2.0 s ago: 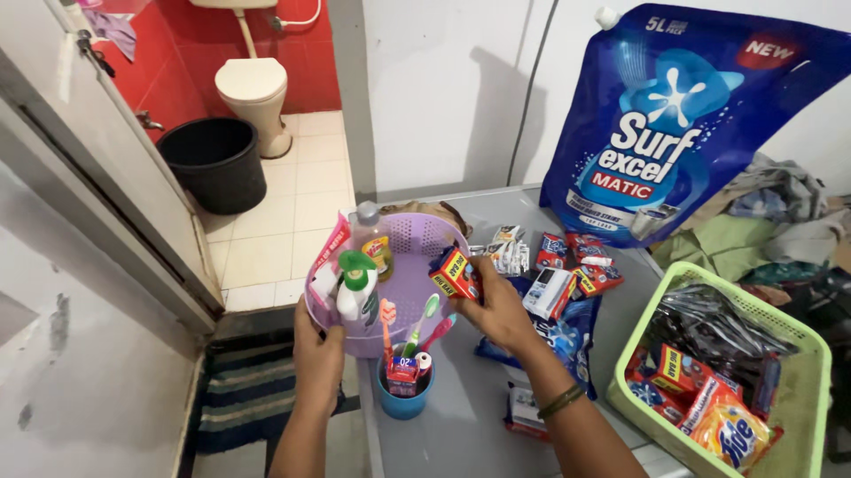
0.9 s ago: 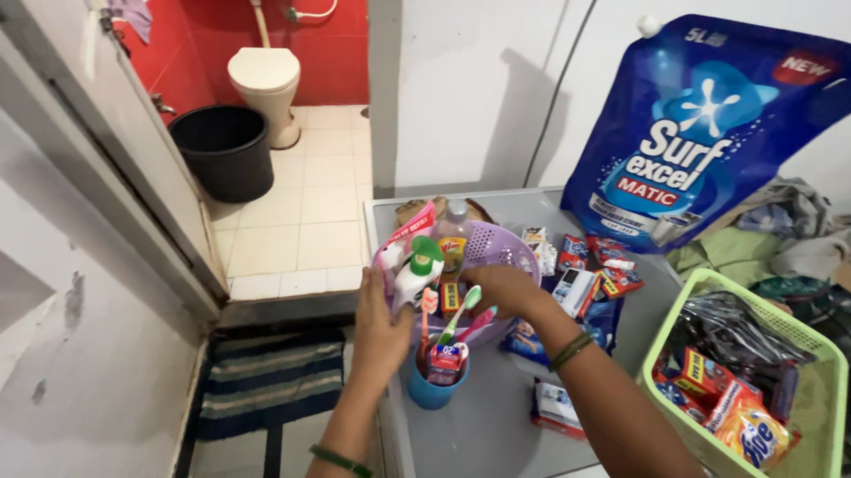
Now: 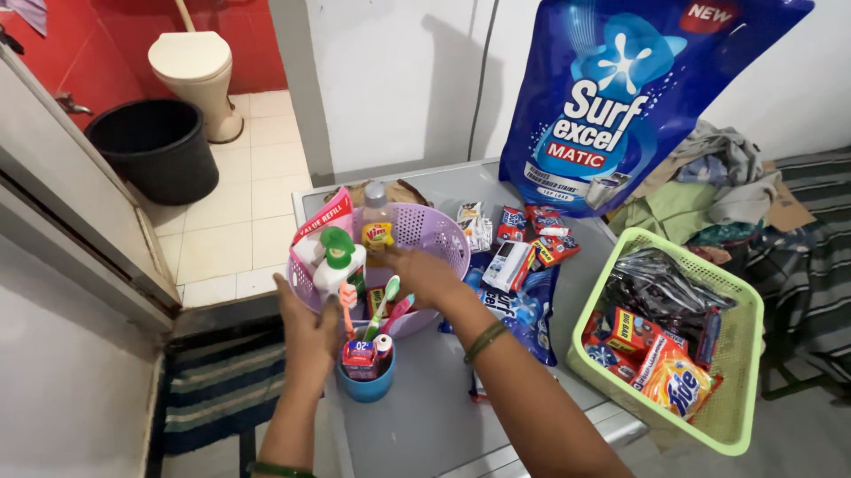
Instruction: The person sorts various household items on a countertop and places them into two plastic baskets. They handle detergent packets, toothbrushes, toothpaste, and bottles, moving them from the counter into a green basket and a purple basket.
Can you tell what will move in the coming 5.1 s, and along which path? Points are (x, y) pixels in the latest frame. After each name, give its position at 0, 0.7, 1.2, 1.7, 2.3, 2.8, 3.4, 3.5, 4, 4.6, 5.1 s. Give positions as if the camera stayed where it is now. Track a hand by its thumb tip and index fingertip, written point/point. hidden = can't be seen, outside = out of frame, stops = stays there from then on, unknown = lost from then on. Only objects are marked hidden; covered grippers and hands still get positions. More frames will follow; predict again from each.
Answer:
blue Surf Excel powder packet: (519, 311) (519, 311) (501, 292) (511, 298) (513, 312) (518, 336) (662, 319) (686, 325) (682, 340) (672, 349) (668, 353)
left hand: (334, 296)/(275, 273) (511, 346)/(488, 288) (486, 348)/(474, 303) (487, 355)/(472, 308) (493, 361)/(449, 320) (475, 348)/(466, 315) (598, 310)/(583, 279) (621, 319)/(597, 297) (636, 333)/(616, 320) (674, 324)/(647, 285) (668, 323)/(639, 286)
right hand: (398, 307)/(377, 260) (579, 295)/(577, 249) (508, 324)/(519, 305) (505, 334)/(505, 306) (521, 340)/(519, 317) (564, 360)/(554, 331) (749, 356)/(729, 332) (777, 351)/(752, 331) (738, 376)/(719, 361) (699, 326)/(698, 309) (692, 342)/(724, 316)

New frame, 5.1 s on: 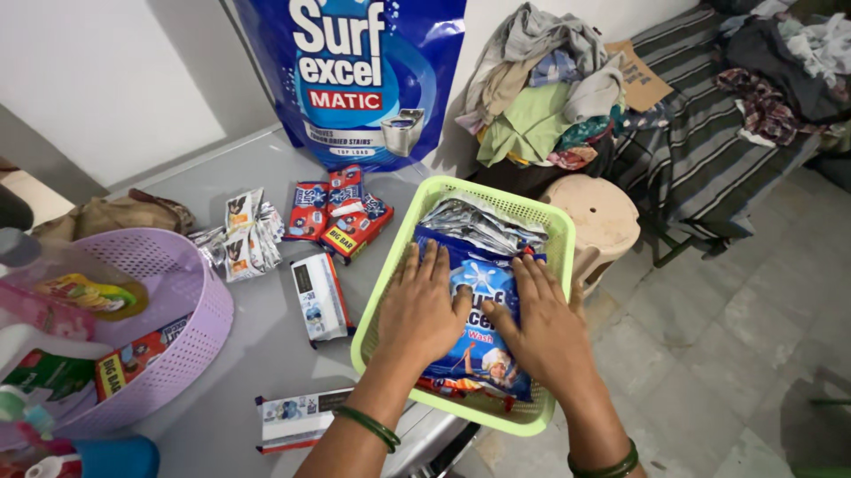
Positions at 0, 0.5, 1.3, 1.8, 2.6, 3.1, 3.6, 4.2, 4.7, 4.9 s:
purple plastic basket: (113, 332) (113, 332) (113, 332) (113, 332) (113, 332) (71, 345) (112, 349) (76, 346) stops
big red detergent bar: (303, 420) (303, 420) (282, 422) (272, 392) (307, 376) stops
blue cup with toothbrushes: (106, 461) (106, 461) (106, 461) (106, 461) (121, 471) (217, 425) (274, 326) (238, 155) (270, 147) (268, 149)
left hand: (464, 285)/(436, 246) (461, 294)/(438, 258) (247, 414)/(250, 395) (217, 466)/(213, 437) outside (71, 471)/(39, 414) (129, 426)/(129, 418) (186, 213)/(146, 154) (230, 215)/(191, 164) (231, 213)/(196, 167)
right hand: (486, 303)/(523, 259) (485, 305)/(519, 261) (291, 448)/(273, 403) (255, 426)/(249, 368) outside/(82, 428) outside/(200, 389) (227, 353)/(270, 292) (205, 158)/(242, 106) (249, 159)/(281, 122) (251, 163)/(294, 116)

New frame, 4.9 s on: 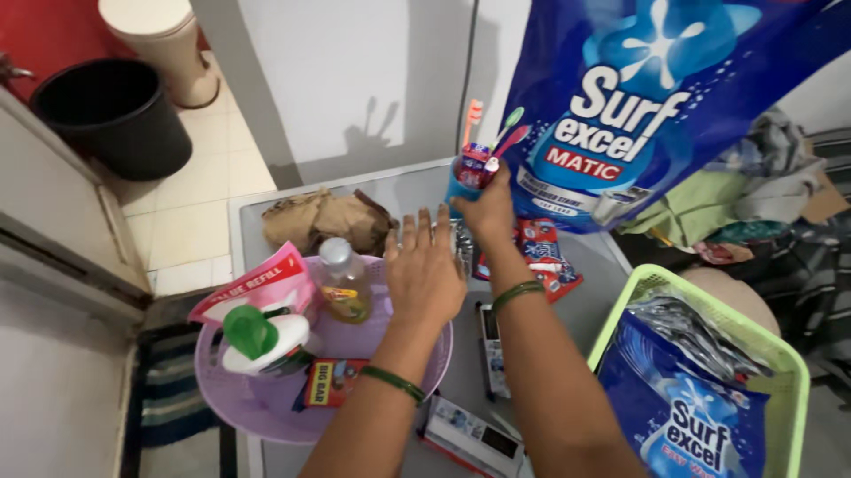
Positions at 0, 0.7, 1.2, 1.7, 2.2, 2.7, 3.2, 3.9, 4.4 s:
big red detergent bar: (472, 437) (472, 437) (461, 430) (453, 434) (487, 470) (451, 379) (322, 396) (306, 406) (302, 462)
left hand: (456, 255)/(440, 204) (468, 304)/(462, 252) outside/(469, 429) outside/(449, 417) outside/(492, 454) outside/(303, 455) (263, 471)/(264, 436) (291, 453)/(285, 424) (449, 467)/(469, 421)
right hand: (454, 197)/(507, 162) (479, 299)/(495, 247) outside/(481, 427) outside/(484, 433) outside/(498, 447) (435, 432)/(459, 356) (322, 393)/(324, 363) (325, 402)/(327, 369) (483, 395)/(494, 349)

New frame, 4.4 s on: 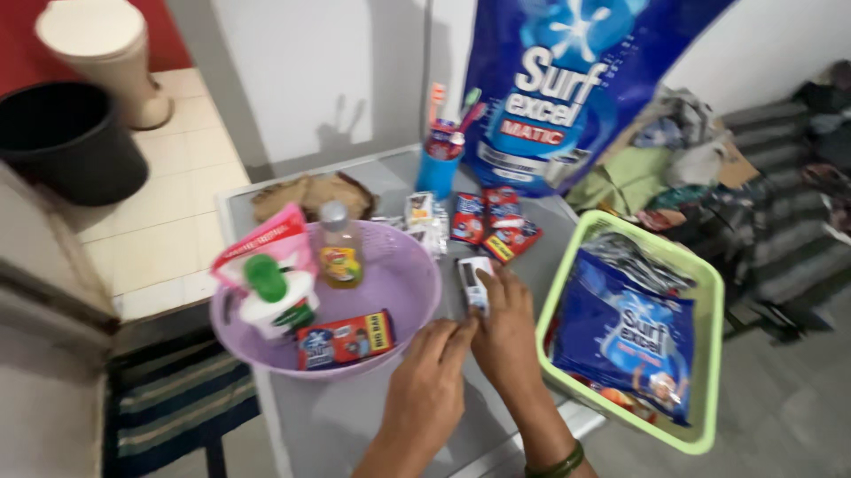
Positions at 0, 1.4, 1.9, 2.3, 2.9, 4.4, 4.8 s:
big red detergent bar: (476, 284) (474, 282) (399, 264) (354, 322) (364, 289) (351, 295) (351, 295)
left hand: (454, 365)/(468, 325) (417, 345)/(410, 286) (326, 360)/(323, 319) (314, 362)/(304, 314) (316, 367)/(318, 324) (465, 294)/(463, 248) (445, 273)/(420, 229)
right hand: (475, 310)/(481, 271) (492, 303)/(493, 270) (396, 289)/(400, 254) (354, 318)/(343, 293) (386, 311)/(370, 263) (436, 222)/(445, 205) (425, 234)/(444, 219)

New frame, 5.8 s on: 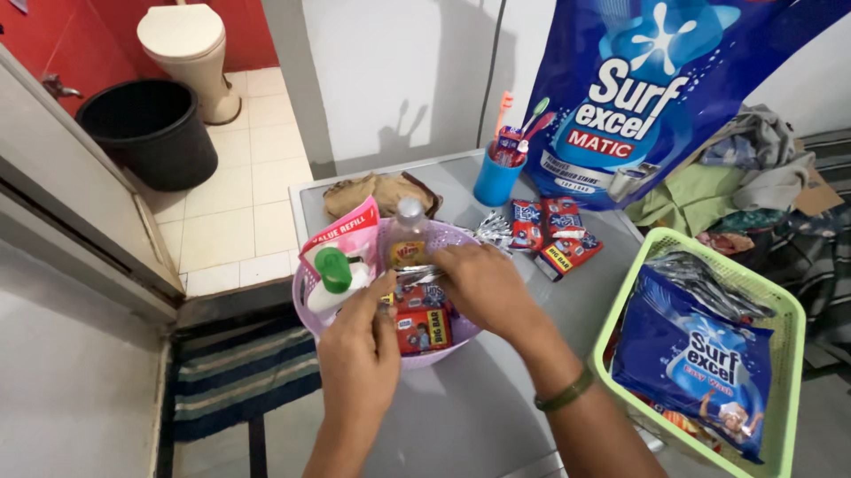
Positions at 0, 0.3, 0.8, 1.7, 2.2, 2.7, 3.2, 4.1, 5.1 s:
bunch of white printed sachets: (418, 276) (420, 287) stops
bunch of silver sachets: (492, 230) (492, 230) (496, 232) (477, 229) (533, 223) (487, 256) (413, 324) (445, 302) (422, 324)
left hand: (384, 309)/(388, 278) (405, 325)/(409, 286) (476, 282)/(468, 235) (500, 265)/(480, 225) (502, 281)/(482, 217) (409, 325)/(396, 271) (403, 343)/(403, 302) (408, 324)/(407, 311) (565, 280)/(551, 240)
right hand: (439, 279)/(434, 263) (436, 292)/(433, 277) (506, 232)/(502, 215) (489, 248)/(490, 242) (525, 225)/(521, 227) (486, 260)/(487, 258) (429, 330)/(421, 303) (450, 350)/(448, 341) (591, 270)/(590, 258)

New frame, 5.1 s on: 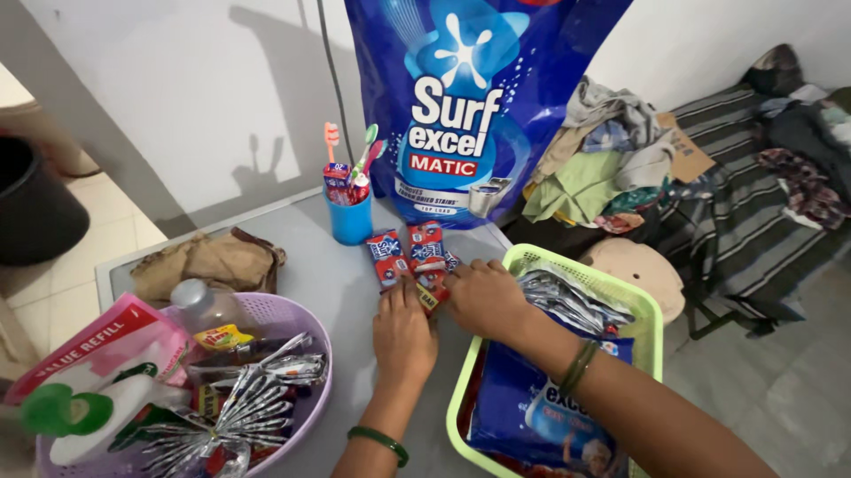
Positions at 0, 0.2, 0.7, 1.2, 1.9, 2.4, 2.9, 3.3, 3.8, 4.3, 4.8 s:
big red detergent bar: (433, 285) (436, 287) (434, 306) (419, 307) (238, 360) (211, 385) (213, 383) (221, 377) stops
left hand: (430, 318)/(407, 276) (418, 305)/(411, 274) (447, 335)/(421, 292) (435, 331)/(385, 264) outside/(126, 439) outside/(184, 447) outside/(176, 448) outside/(185, 433) (363, 358)/(346, 307) (413, 315)/(397, 271) (409, 321)/(400, 281)
right hand: (453, 303)/(452, 288) (449, 309)/(448, 293) (449, 312)/(427, 277) (440, 338)/(403, 278) (229, 425)/(204, 340) (209, 425)/(172, 377) (226, 407)/(214, 382) (241, 398)/(239, 385) (391, 296)/(388, 281) (412, 280)/(416, 258) (422, 278)/(430, 257)

